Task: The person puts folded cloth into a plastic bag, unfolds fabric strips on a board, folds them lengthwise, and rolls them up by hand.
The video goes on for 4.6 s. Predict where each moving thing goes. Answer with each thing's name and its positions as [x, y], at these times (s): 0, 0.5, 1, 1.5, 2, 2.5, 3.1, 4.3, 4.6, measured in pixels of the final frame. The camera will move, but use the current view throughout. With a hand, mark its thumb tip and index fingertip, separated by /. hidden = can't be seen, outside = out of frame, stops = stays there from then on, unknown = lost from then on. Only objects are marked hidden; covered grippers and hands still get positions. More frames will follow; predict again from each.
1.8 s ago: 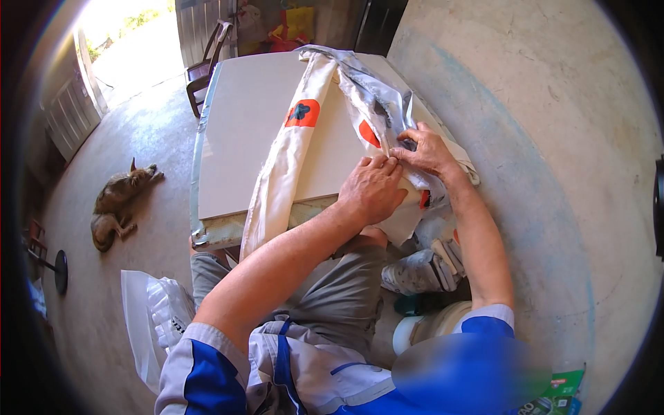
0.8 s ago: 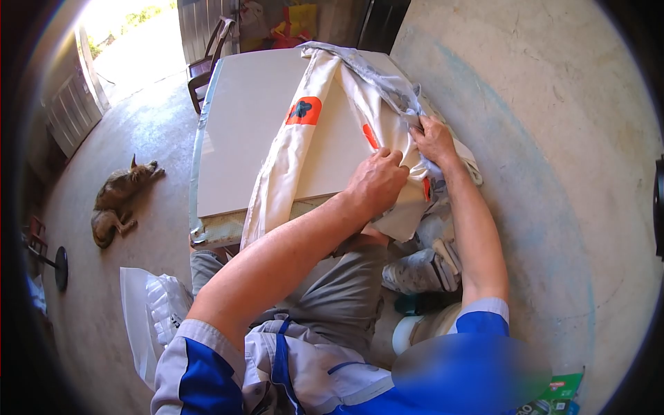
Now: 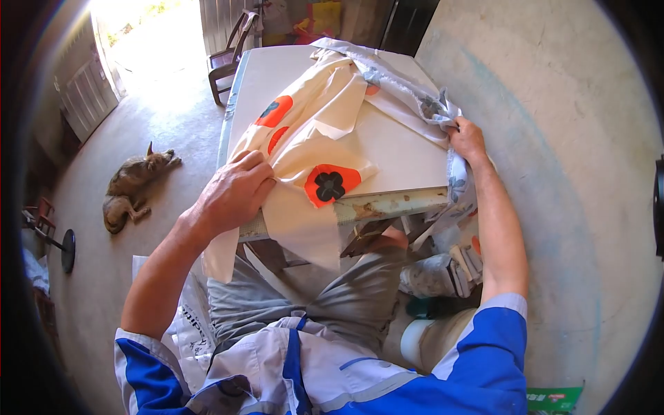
bunch of cream strips with orange print: [311, 150] [332, 146] [335, 145] [356, 127] [329, 117] [300, 155] [299, 152] [319, 108] [319, 108]
gray-blue leaf-print fabric: [431, 107] [451, 97] [435, 101] [419, 99] [410, 98] [410, 97] [412, 98] [401, 65] [385, 69]
left hand: [273, 185]/[271, 180] [414, 192]/[420, 170] [445, 153]/[447, 153] [354, 174]/[363, 172] [344, 164]/[348, 137] [383, 205]/[390, 190] [297, 273]/[305, 260] [322, 175]/[333, 143] [325, 174]/[336, 141]
right hand: [449, 125]/[453, 124] [470, 101]/[470, 96] [447, 104]/[447, 97] [422, 110]/[430, 96] [416, 117]/[418, 99] [418, 116]/[418, 101] [424, 117]/[422, 103] [407, 64]/[411, 66] [373, 57]/[372, 51]

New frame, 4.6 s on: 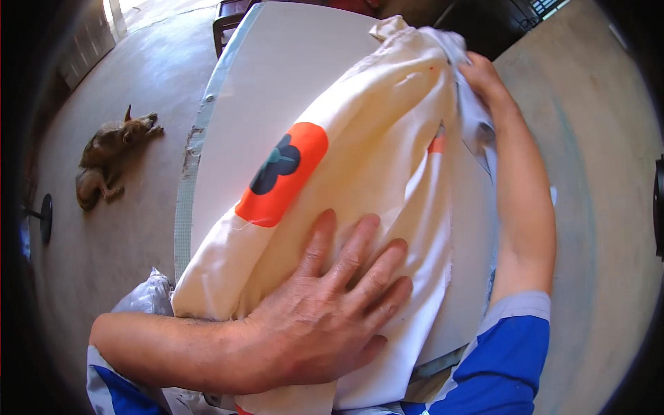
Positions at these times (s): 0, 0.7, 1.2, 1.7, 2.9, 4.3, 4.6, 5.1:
cream fabric strip with orange print: [259, 205] [259, 205] [259, 205] [259, 205] [233, 302] [352, 360] [342, 361] [330, 387]
bunch of cream strips with orange print: [384, 192] [384, 192] [384, 192] [384, 192] [355, 334] outside stops
gray-blue leaf-print fabric: [469, 93] [494, 109] [488, 82] [498, 177] stops
left hand: [371, 341]/[404, 288] [366, 342]/[399, 288] [366, 344]/[398, 292] [373, 338]/[405, 288] [184, 381]/[193, 367] outside outside outside
right hand: [457, 67]/[455, 56] [498, 99]/[502, 97] [496, 96]/[495, 95] [437, 90]/[435, 67] [422, 303]/[424, 272] outside outside outside

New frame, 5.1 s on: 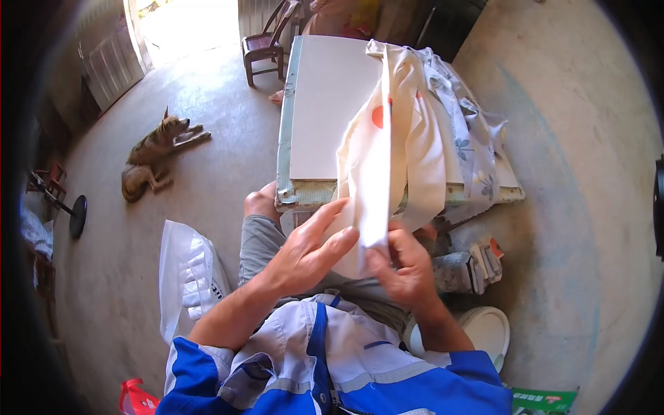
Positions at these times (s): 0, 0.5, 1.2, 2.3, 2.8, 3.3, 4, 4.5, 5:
cream fabric strip with orange print: [367, 192] [317, 147] [381, 164] [323, 143] [388, 180] [356, 168] [339, 208] [313, 210] [307, 183]
bunch of cream strips with orange print: [420, 145] [396, 160] [413, 154] [488, 149] [469, 139] stops
left hand: [353, 233]/[347, 203] [293, 175]/[306, 170] [373, 205]/[380, 205] [289, 176]/[302, 168] [361, 264]/[359, 267] [319, 264]/[327, 263] [321, 254]/[335, 242] [277, 274]/[293, 264] [293, 239]/[304, 236]
right hand: [369, 254]/[370, 240] [426, 228]/[441, 214] [376, 218]/[365, 205] [527, 198]/[526, 188] [412, 130]/[393, 134] [390, 33]/[380, 26] [337, 343]/[329, 343] [350, 115]/[349, 85] [336, 68]/[331, 42]

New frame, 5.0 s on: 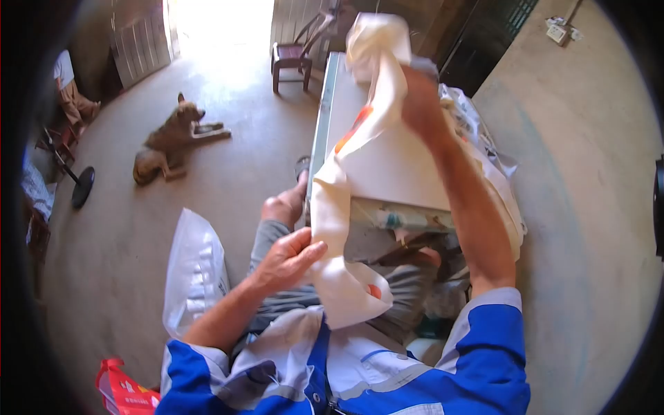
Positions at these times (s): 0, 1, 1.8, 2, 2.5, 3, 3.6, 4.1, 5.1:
cream fabric strip with orange print: [332, 197] [258, 177] [231, 209] [241, 204] [238, 209] [202, 269] [228, 260] [273, 271] [306, 210]
bunch of cream strips with orange print: [493, 187] [473, 137] [448, 127] [459, 127] [452, 136] stops
gray-blue leaf-print fabric: [474, 127] [434, 86] [410, 63] [418, 67] [429, 75] stops
left hand: [320, 246]/[328, 245] [183, 233]/[191, 221] [165, 195]/[178, 188] [182, 186]/[194, 182] [189, 199]/[205, 192] [142, 248]/[181, 234] [171, 275]/[178, 261] [176, 252]/[202, 260] [204, 260]/[214, 263]
right hand: [380, 96]/[379, 71] [382, 89]/[374, 79] [425, 62]/[429, 57] [429, 73]/[426, 64] [306, 146]/[293, 126] [251, 266]/[223, 214] [329, 222]/[321, 202] [412, 209]/[407, 191] [422, 133]/[412, 125]

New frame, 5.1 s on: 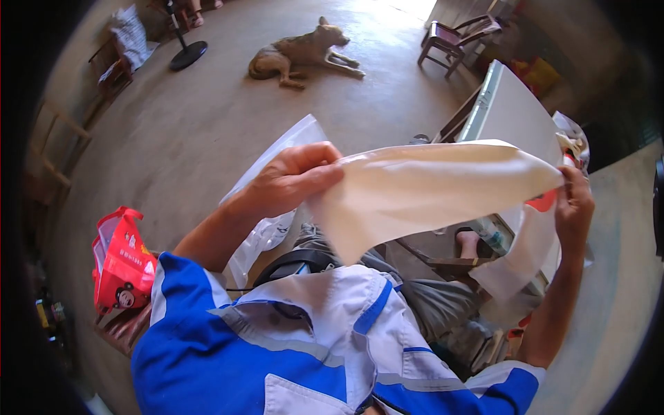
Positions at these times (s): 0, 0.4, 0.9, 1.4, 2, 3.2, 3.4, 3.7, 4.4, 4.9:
cream fabric strip with orange print: [456, 185] [505, 134] [500, 77] [507, 126] [513, 150] [522, 212] [519, 213] [509, 226] [492, 239] [494, 240]
left hand: [337, 170]/[342, 179] [351, 213]/[364, 201] [483, 67]/[486, 59] [515, 113]/[515, 113] [480, 155]/[483, 142] [486, 249]/[494, 231] [442, 241]/[449, 227] [411, 235]/[421, 206] [420, 250]/[421, 247] [437, 252]/[435, 246]
right hand: [562, 183]/[558, 171] [560, 94]/[557, 91] [564, 55]/[564, 54] [545, 127]/[545, 127] [545, 135]/[542, 134] [550, 185]/[545, 179] [553, 188]/[548, 182] [550, 201]/[553, 193] [448, 266]/[447, 259] [436, 268]/[441, 248]

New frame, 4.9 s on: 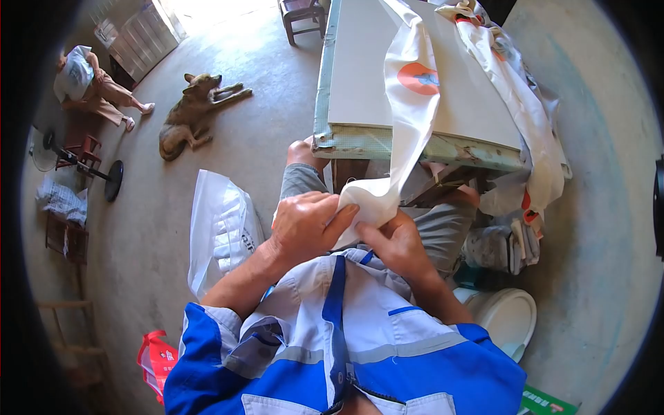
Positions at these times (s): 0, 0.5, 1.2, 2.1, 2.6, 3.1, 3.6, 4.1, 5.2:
cream fabric strip with orange print: [405, 156] [379, 151] [367, 78] [351, 43] [326, 93] [354, 107] [377, 140] [389, 155] [389, 159]
left hand: [348, 210]/[344, 205] [343, 248]/[340, 246] [311, 237]/[315, 234] [345, 55]/[353, 60] [311, 118]/[316, 121] [328, 103]/[338, 111] [353, 189]/[364, 192] [387, 223]/[384, 206] [362, 194]/[379, 196]
right hand: [361, 224]/[356, 201] [430, 168]/[390, 147] outside outside/[406, 0] [367, 107]/[355, 86] [384, 96]/[386, 99] [410, 129]/[407, 113] [393, 205]/[400, 191] [403, 261]/[396, 231]

